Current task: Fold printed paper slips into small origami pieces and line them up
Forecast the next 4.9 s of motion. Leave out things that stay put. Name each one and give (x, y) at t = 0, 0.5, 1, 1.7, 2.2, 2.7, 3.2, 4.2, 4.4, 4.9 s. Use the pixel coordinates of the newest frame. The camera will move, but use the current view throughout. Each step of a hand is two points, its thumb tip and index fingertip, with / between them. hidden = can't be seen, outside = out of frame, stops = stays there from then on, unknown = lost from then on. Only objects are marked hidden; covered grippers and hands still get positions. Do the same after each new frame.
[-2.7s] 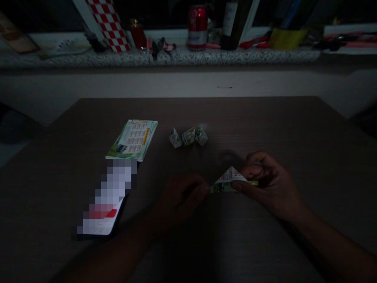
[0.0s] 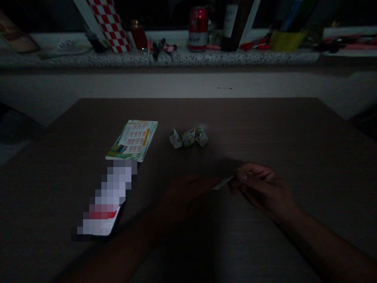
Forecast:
folded printed paper slip: (223, 183) (219, 190) (220, 211) (214, 210) (216, 219) (216, 221) (220, 227) (208, 190) (212, 191) (213, 189)
left hand: (207, 192)/(220, 182) (199, 188)/(215, 182) (215, 205)/(216, 196) (219, 196)/(214, 203) (220, 201)/(214, 213) (220, 197)/(215, 213) (226, 205)/(217, 219) (205, 174)/(207, 183) (208, 175)/(212, 171) (215, 184)/(216, 173)
right hand: (238, 174)/(237, 179) (231, 183)/(230, 184) (226, 192)/(227, 196) (226, 186)/(228, 200) (222, 199)/(229, 208) (226, 204)/(228, 209) (229, 202)/(236, 212) (218, 191)/(215, 193) (220, 185)/(213, 185) (218, 201)/(218, 197)

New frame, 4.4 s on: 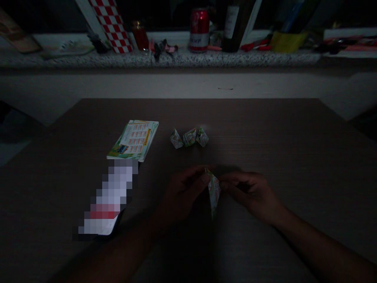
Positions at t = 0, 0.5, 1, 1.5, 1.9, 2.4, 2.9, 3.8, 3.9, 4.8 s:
folded printed paper slip: (213, 191) (214, 189) (223, 187) (229, 189) (225, 195) (229, 200) (238, 206) (236, 197) (229, 184) (223, 183)
left hand: (209, 175)/(213, 171) (216, 184)/(217, 173) (219, 196)/(226, 183) (221, 207)/(229, 188) (214, 181)/(218, 181) (217, 185)/(217, 189) (221, 193)/(221, 194) (220, 193)/(221, 195) (214, 183)/(216, 187) (209, 194)/(219, 186)
right hand: (221, 185)/(214, 185) (218, 201)/(218, 198) (229, 193)/(214, 174) (229, 187)/(220, 170) (228, 194)/(221, 187) (232, 193)/(224, 193) (225, 198)/(224, 189) (226, 191)/(235, 179) (233, 181)/(239, 167) (232, 197)/(227, 193)

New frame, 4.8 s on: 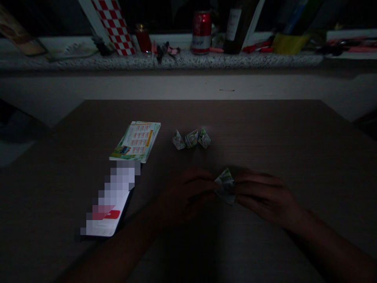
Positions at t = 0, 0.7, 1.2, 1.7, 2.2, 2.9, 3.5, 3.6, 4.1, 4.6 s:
folded printed paper slip: (226, 185) (222, 179) (223, 190) (223, 198) (222, 201) (219, 204) (218, 198) (219, 198) (221, 190) (220, 183)
left hand: (212, 196)/(222, 188) (210, 186)/(213, 186) (219, 193)/(221, 187) (219, 191)/(222, 193) (220, 191)/(221, 194) (219, 192)/(217, 197) (217, 187)/(217, 190) (217, 187)/(215, 190) (217, 187)/(217, 198) (217, 190)/(216, 188)
right hand: (235, 199)/(230, 196) (231, 190)/(231, 187) (232, 195)/(238, 200) (223, 195)/(221, 190) (224, 191)/(222, 193) (222, 192)/(220, 194) (223, 192)/(222, 196) (224, 192)/(223, 198) (224, 190)/(225, 193) (218, 198)/(221, 193)

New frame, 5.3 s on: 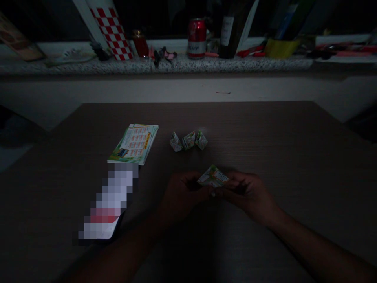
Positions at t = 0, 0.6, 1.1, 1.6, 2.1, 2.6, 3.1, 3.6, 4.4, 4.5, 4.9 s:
folded printed paper slip: (213, 179) (217, 186) (216, 192) (217, 202) (215, 184) (215, 172) (217, 176) (216, 181) (215, 180) (215, 181) (215, 186)
left hand: (216, 191)/(213, 185) (215, 186)/(215, 192) (215, 189)/(213, 196) (216, 190)/(215, 194) (212, 189)/(217, 185) (213, 186)/(203, 183) (215, 189)/(211, 187) (214, 191)/(212, 196) (212, 183)/(212, 190) (214, 183)/(214, 188) (213, 184)/(215, 185)
right hand: (215, 195)/(219, 190) (218, 191)/(221, 193) (220, 185)/(217, 191) (217, 187)/(216, 194) (219, 189)/(213, 187) (220, 186)/(235, 186) (218, 190)/(217, 186) (215, 195)/(216, 196) (218, 186)/(215, 189) (217, 187)/(216, 192) (218, 189)/(213, 189)

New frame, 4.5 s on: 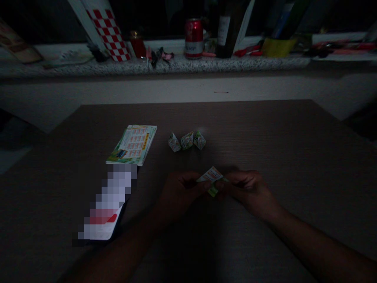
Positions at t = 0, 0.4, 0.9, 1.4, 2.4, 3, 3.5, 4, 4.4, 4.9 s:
folded printed paper slip: (213, 180) (213, 185) (213, 194) (212, 198) (214, 182) (215, 188) (216, 190) (215, 192) (215, 191) (215, 187)
left hand: (212, 183)/(212, 187) (211, 183)/(213, 185) (212, 185)/(216, 185) (211, 185)/(215, 184) (204, 187)/(206, 180) (210, 197)/(216, 193) (214, 199)/(216, 198) (204, 193)/(208, 194) (204, 194)/(208, 189) (208, 187)/(209, 183)
right hand: (215, 186)/(214, 192) (215, 188)/(211, 188) (215, 186)/(213, 187) (214, 188)/(211, 187) (228, 188)/(223, 184) (222, 197)/(220, 197) (221, 203)/(219, 204) (228, 198)/(225, 201) (229, 195)/(227, 197) (226, 193)/(224, 190)

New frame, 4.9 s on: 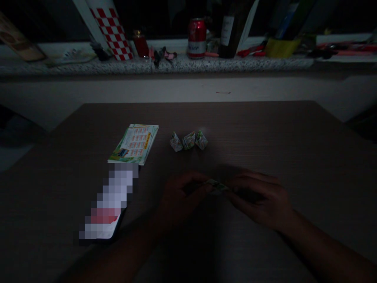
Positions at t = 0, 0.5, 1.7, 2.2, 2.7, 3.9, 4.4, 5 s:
folded printed paper slip: (217, 187) (217, 189) (216, 189) hidden hidden (217, 193) (219, 198) (221, 200)
left hand: (210, 187)/(212, 184) (212, 193)/(213, 186) (211, 195)/(214, 188) (215, 200)/(217, 204) (213, 198)/(215, 201) (210, 191)/(209, 191) (209, 200)/(211, 200) (218, 209)/(220, 212)
right hand: (228, 194)/(226, 191) (231, 190)/(227, 191) (229, 194)/(228, 194) (226, 204)/(220, 209) unknown

